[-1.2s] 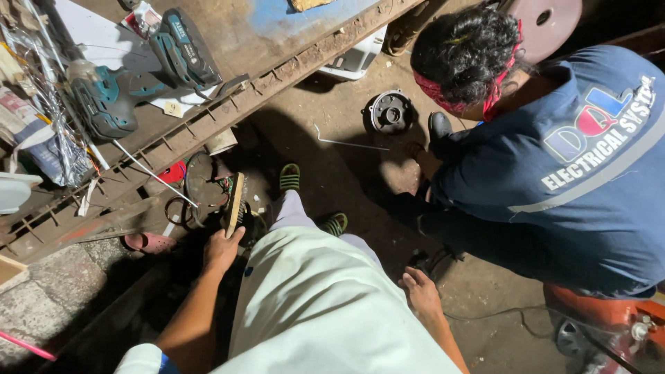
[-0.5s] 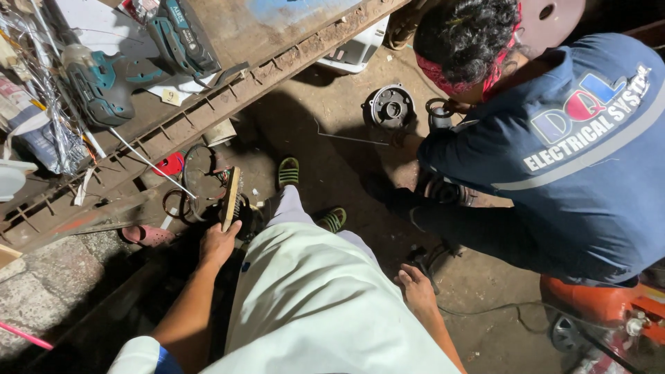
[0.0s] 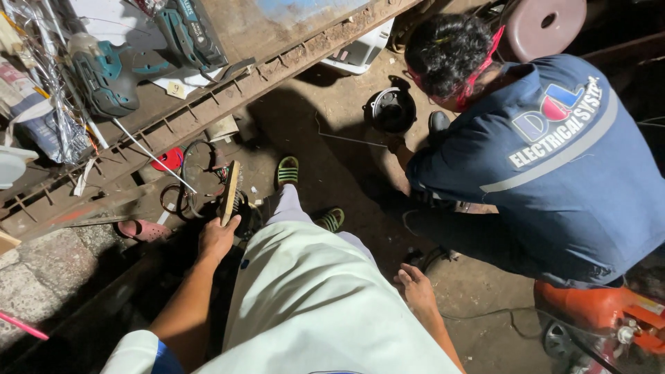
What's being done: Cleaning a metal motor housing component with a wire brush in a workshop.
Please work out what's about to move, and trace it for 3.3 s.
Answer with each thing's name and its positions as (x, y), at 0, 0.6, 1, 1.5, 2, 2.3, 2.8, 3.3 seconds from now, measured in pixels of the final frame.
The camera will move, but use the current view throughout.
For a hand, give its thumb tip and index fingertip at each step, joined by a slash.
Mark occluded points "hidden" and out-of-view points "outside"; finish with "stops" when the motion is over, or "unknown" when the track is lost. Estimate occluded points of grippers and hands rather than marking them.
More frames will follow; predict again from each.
wooden wire brush: (230, 193) (229, 192) (229, 193) (230, 193) (232, 191) (234, 190) (236, 236) (233, 251)
left hand: (237, 219)/(227, 233) (236, 217)/(227, 233) (236, 219)/(227, 235) (237, 218)/(228, 234) (236, 217)/(228, 232) (239, 218)/(232, 217) (250, 265)/(244, 274) (251, 279)/(247, 279)
right hand: (402, 272)/(401, 266) (401, 269)/(401, 263) (400, 269)/(399, 262) (399, 268)/(399, 262) (399, 270)/(399, 264) (400, 272)/(398, 263) (423, 292)/(415, 287) (427, 278)/(422, 270)

